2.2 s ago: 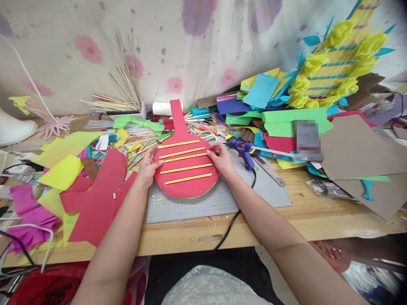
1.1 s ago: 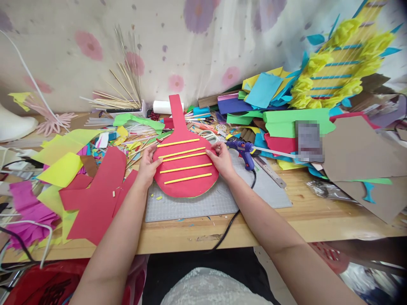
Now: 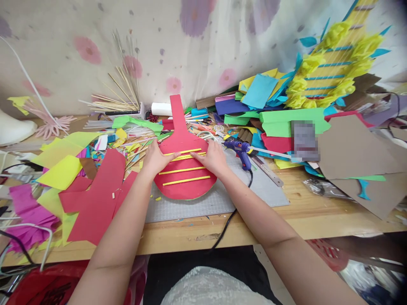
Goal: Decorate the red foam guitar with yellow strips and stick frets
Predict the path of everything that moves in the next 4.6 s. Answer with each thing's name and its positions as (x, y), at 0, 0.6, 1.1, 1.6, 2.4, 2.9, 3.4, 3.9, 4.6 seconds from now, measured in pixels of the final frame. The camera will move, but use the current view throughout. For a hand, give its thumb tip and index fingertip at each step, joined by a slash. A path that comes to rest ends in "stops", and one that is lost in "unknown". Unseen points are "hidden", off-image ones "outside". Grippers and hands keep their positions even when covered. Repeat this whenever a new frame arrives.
yellow strip: (182, 152) (182, 152) (182, 152) (182, 152) (182, 152) (182, 152) (182, 152) (187, 145) (190, 141)
yellow strip: (181, 155) (181, 155) (181, 155) (185, 150) (183, 142) (183, 141) (184, 139) (191, 145) (191, 145)
left hand: (177, 154)/(161, 139) (184, 158)/(166, 140) (175, 150)/(169, 142) (171, 151)/(173, 152) (174, 143)/(176, 142) (172, 143)/(177, 141) (177, 142)/(177, 140) (181, 148)/(181, 147) (183, 143)/(182, 142)
right hand: (191, 153)/(205, 141) (190, 155)/(205, 141) (197, 149)/(204, 137) (200, 152)/(199, 153) (198, 146)/(198, 147) (198, 145)/(198, 147) (202, 142)/(199, 143) (210, 147)/(207, 148) (236, 157)/(245, 154)

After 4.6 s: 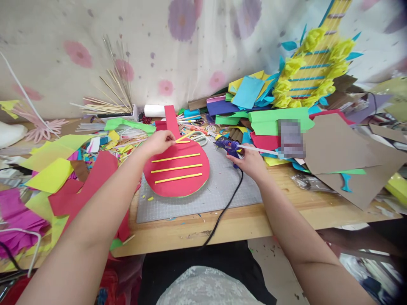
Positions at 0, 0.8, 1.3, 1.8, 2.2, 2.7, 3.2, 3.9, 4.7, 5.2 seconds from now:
yellow strip: (178, 140) (176, 147) (175, 147) (176, 149) (175, 151) (175, 155) (175, 156) (173, 158) (172, 160) (164, 144)
purple hot glue gun: (230, 147) (203, 153) (202, 153) (202, 150) (203, 146) (206, 142) (209, 139) (212, 136) (215, 135) (233, 141)
left hand: (175, 143)/(175, 143) (179, 144)/(177, 145) (178, 144)/(176, 145) (181, 144)/(179, 146) (180, 146)/(180, 146) (180, 149)/(182, 148) (182, 152)/(181, 152) (180, 154)/(179, 154) (179, 156)/(177, 156) (171, 143)/(170, 143)
right hand: (227, 156)/(236, 153) (200, 161)/(212, 166) (199, 162)/(210, 166) (199, 158)/(209, 161) (199, 154)/(208, 156) (201, 151)/(208, 152) (204, 147)/(212, 150) (207, 142)/(216, 147) (210, 141)/(217, 145) (227, 145)/(232, 147)

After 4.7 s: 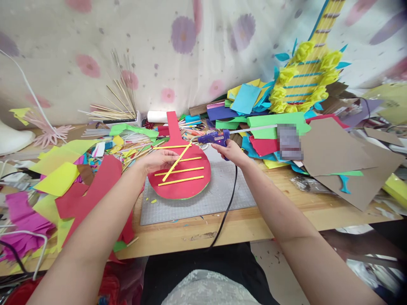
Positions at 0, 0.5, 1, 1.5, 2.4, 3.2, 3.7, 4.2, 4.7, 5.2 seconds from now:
yellow strip: (177, 161) (170, 147) (178, 148) (183, 149) (176, 148) (177, 153) stops
purple hot glue gun: (216, 139) (234, 145) (231, 150) stops
left hand: (182, 159)/(180, 159) (174, 147)/(173, 147) (176, 148)/(176, 149) (177, 149)/(176, 151) (153, 141)/(153, 142) (155, 156)/(155, 155) stops
right hand: (211, 145)/(218, 148) (228, 148)/(233, 151) (229, 159)/(239, 155) (201, 146)/(201, 148) (199, 148)/(199, 150) stops

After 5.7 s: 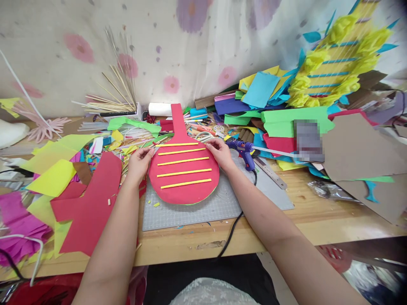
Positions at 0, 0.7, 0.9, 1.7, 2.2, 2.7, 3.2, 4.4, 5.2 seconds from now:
red foam guitar: (184, 169) (184, 169) (184, 169) (191, 180) stops
yellow strip: (177, 145) (177, 145) (177, 145) (177, 145) (187, 153) (186, 148) (188, 151) stops
left hand: (155, 150)/(155, 149) (168, 152)/(163, 151) (168, 152)/(162, 151) (173, 165)/(167, 162) (183, 151)/(182, 150) (184, 149)/(185, 149) (191, 152)/(192, 151) (189, 153)/(189, 151) (188, 153)/(188, 152)
right hand: (207, 145)/(206, 145) (199, 148)/(208, 140) (199, 148)/(208, 139) (205, 154)/(208, 145) (233, 163)/(235, 164) (236, 153)/(240, 151) stops

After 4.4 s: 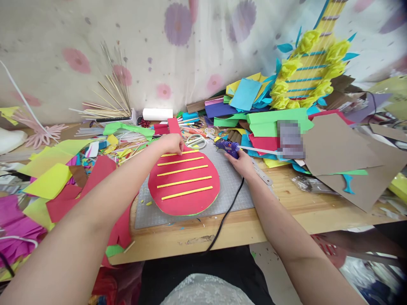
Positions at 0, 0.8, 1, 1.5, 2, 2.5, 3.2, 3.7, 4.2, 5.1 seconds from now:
yellow strip: (179, 152) (180, 153) (179, 153) (180, 154) (178, 147) (154, 157) (148, 159) (147, 161) (141, 163) (160, 157)
white-handled scissors: (194, 141) (194, 141) (194, 141) (194, 141) (194, 141) (192, 140) (204, 137) (192, 133) (191, 148) (184, 156)
left hand: (181, 155)/(181, 153) (180, 155)/(180, 154) (180, 155)/(180, 154) (180, 155)/(180, 154) (176, 148)/(177, 146) (163, 153)/(163, 151) (160, 144)/(163, 148) (154, 143)/(149, 141) (156, 140)/(160, 147) (172, 152)/(174, 155)
right hand: (225, 154)/(230, 152) (226, 156)/(232, 151) (228, 157)/(234, 151) (230, 161)/(236, 157) (232, 171)/(239, 175) (194, 142)/(190, 143) (204, 141)/(210, 135) (183, 145)/(191, 145) (188, 151)/(196, 150) (178, 163)/(187, 157)

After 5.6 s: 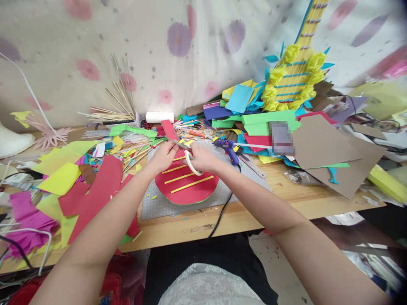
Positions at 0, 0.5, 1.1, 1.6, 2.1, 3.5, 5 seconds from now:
white-handled scissors: (186, 152) (187, 150) (185, 147) (187, 147) (186, 145) (185, 148) (194, 139)
right hand: (183, 158)/(188, 152) (185, 150)/(186, 149) (184, 148)/(188, 149) (186, 147)/(186, 147) (185, 146)/(189, 149) (183, 155)/(191, 151) (199, 142)/(198, 139)

